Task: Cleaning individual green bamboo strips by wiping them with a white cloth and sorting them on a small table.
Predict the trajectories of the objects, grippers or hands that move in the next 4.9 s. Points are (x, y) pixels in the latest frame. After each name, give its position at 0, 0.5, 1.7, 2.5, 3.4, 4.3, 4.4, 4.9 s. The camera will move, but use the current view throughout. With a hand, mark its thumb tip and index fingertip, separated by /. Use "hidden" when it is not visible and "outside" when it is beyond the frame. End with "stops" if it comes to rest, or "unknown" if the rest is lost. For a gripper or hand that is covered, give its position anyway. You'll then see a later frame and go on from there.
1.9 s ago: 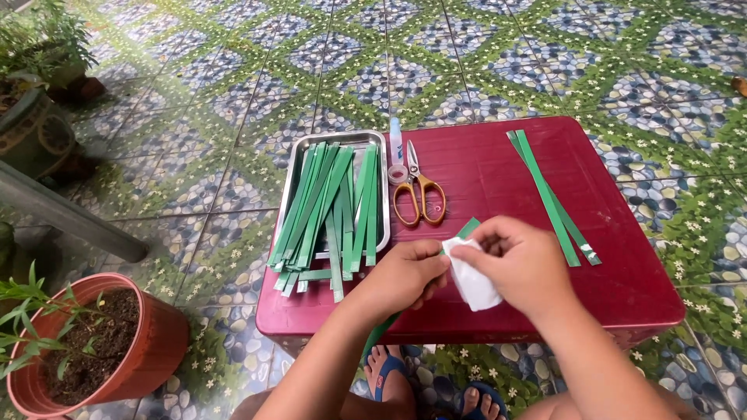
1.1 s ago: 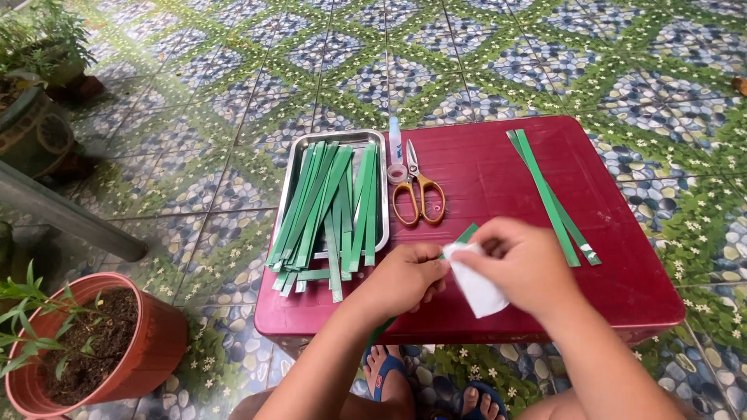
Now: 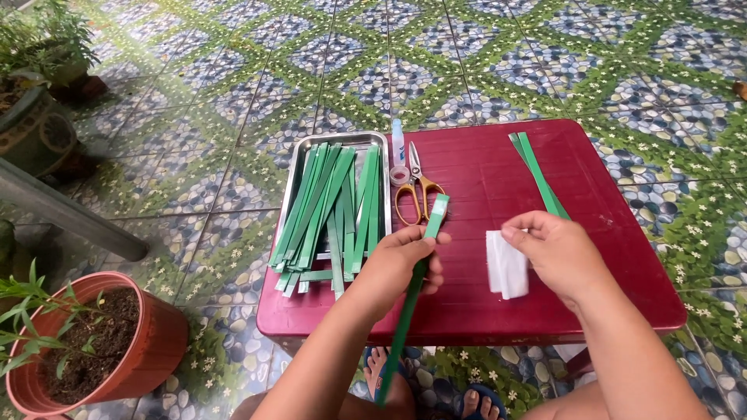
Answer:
white cloth: (507, 264) (495, 315) (496, 336) stops
green bamboo strip: (412, 296) (442, 299) (471, 314) (468, 308) (464, 309) stops
left hand: (431, 241)/(445, 240) (413, 219)/(423, 236) (395, 206)/(409, 235) (399, 208)/(420, 224) (437, 237)/(417, 233) (443, 238)/(428, 231) (446, 244)/(430, 232) (421, 217)/(416, 242)
right hand: (509, 233)/(507, 226) (457, 250)/(447, 257) (433, 276)/(430, 300) (438, 272)/(435, 295) (438, 279)/(439, 319) (437, 281)/(427, 303) stops

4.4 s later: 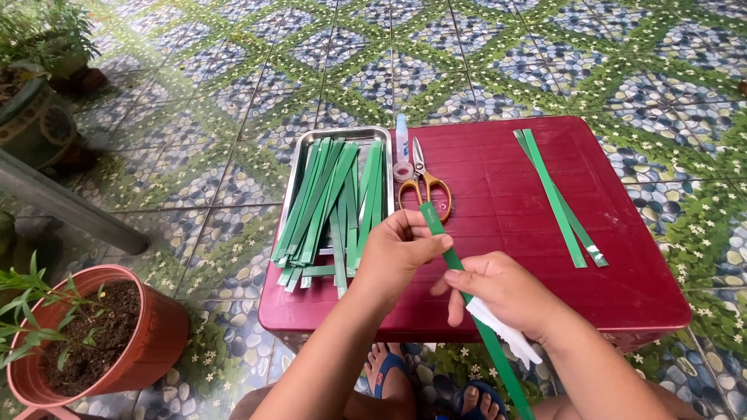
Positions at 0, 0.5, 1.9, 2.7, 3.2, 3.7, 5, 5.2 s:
green bamboo strip: (472, 306) (468, 310) (469, 308) (467, 311) (472, 302) (458, 282) (455, 280) (453, 278)
left hand: (450, 239)/(433, 228) (425, 212)/(420, 237) (426, 224)/(425, 234) (415, 212)/(409, 240) (426, 219)/(428, 227) (445, 232)/(442, 234) (445, 235)/(440, 226) (452, 246)/(442, 232)
right hand: (439, 276)/(430, 299) (438, 277)/(429, 300) (439, 278)/(431, 301) (438, 281)/(433, 315) (438, 273)/(442, 308) (444, 264)/(443, 274) (444, 262)/(441, 265) (443, 260)/(439, 260)

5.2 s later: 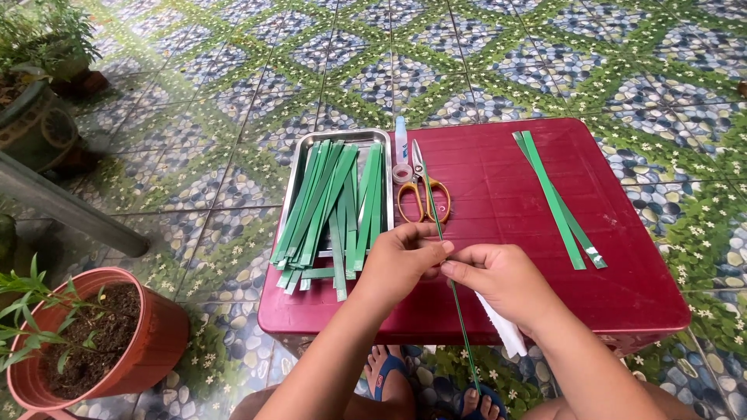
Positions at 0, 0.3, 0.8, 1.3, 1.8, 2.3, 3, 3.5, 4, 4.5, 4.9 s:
green bamboo strip: (452, 280) (451, 280) (452, 279) (450, 261) (451, 260) (447, 271) stops
left hand: (451, 249)/(442, 234) (450, 249)/(440, 235) (449, 248)/(439, 235) (444, 248)/(446, 243) (447, 249)/(455, 241) (452, 248)/(451, 245) (452, 248)/(446, 243) stops

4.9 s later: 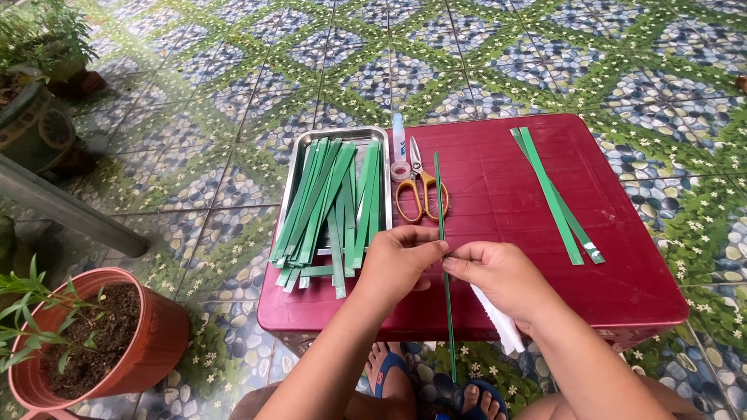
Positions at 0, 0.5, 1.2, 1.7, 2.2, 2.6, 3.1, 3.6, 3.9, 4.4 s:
white cloth: (501, 323) (501, 322) (503, 319) (504, 330) (507, 319) (520, 293) (510, 312) (518, 315) stops
green bamboo strip: (446, 265) (445, 264) (450, 264) (440, 265) (463, 271) (465, 213) (453, 207) stops
left hand: (444, 250)/(441, 240) (442, 250)/(439, 240) (436, 247)/(438, 237) (428, 239)/(434, 232) (417, 227)/(418, 218) (415, 229)/(418, 219) (416, 230)/(421, 222) (367, 235)/(354, 220) (367, 237)/(353, 216) (358, 238)/(350, 236)
right hand: (444, 258)/(439, 260) (446, 258)/(440, 260) (448, 257)/(443, 257) (437, 270)/(433, 270) (455, 257)/(454, 261) (471, 235)/(482, 225) (459, 248)/(466, 229) (469, 242)/(470, 234) stops

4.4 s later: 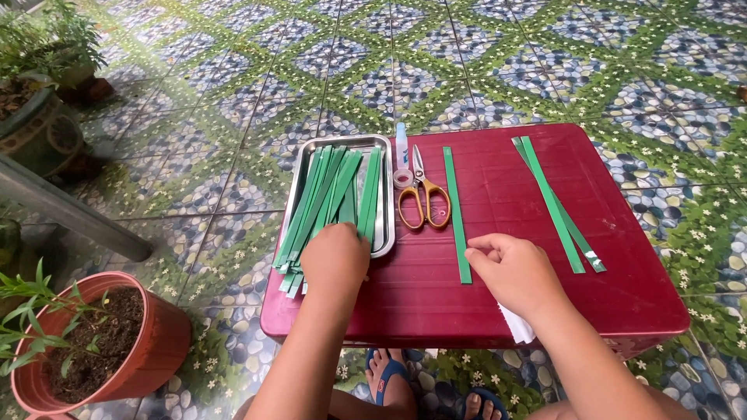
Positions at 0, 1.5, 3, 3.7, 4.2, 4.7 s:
white cloth: (517, 324) (497, 296) (463, 276) (478, 247) (489, 242) (575, 207)
green bamboo strip: hidden (518, 192) (490, 175) (518, 197) (521, 218) (508, 229)
left hand: (361, 245)/(352, 243) (495, 284)/(481, 287) (453, 271)/(448, 269) (442, 257)/(447, 281) (447, 260)/(447, 286) (428, 256)/(424, 284)
right hand: (471, 254)/(470, 247) (490, 235)/(472, 231) (494, 240)/(458, 227) (487, 242)/(485, 230) (491, 227)/(486, 219) (584, 188)/(573, 184)

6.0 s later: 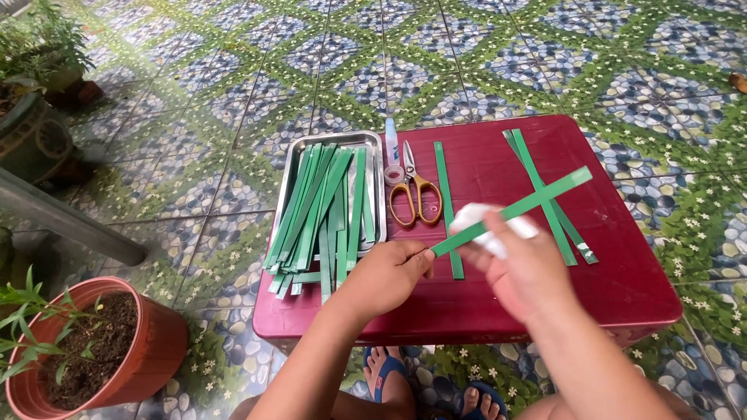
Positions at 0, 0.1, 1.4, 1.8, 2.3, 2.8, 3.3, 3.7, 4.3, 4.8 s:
white cloth: (487, 228) (461, 240) (503, 216) (550, 200) (469, 233) (471, 229) (488, 222) (554, 197) (483, 222) (492, 222)
left hand: (426, 252)/(431, 278) (430, 252)/(437, 277) (424, 250)/(427, 275) (419, 250)/(415, 278) (426, 249)/(433, 272) (437, 244)/(444, 250) (429, 258)/(430, 259) (425, 249)/(422, 275) (430, 248)/(433, 270) (426, 251)/(430, 272)
right hand: (500, 212)/(493, 213) (462, 232)/(464, 229) (510, 206)/(510, 206) (564, 181)/(555, 182) (479, 220)/(480, 222) (468, 218)/(471, 218) (494, 210)/(496, 215) (557, 188)/(558, 188) (487, 217)/(493, 218) (493, 214)/(499, 217)

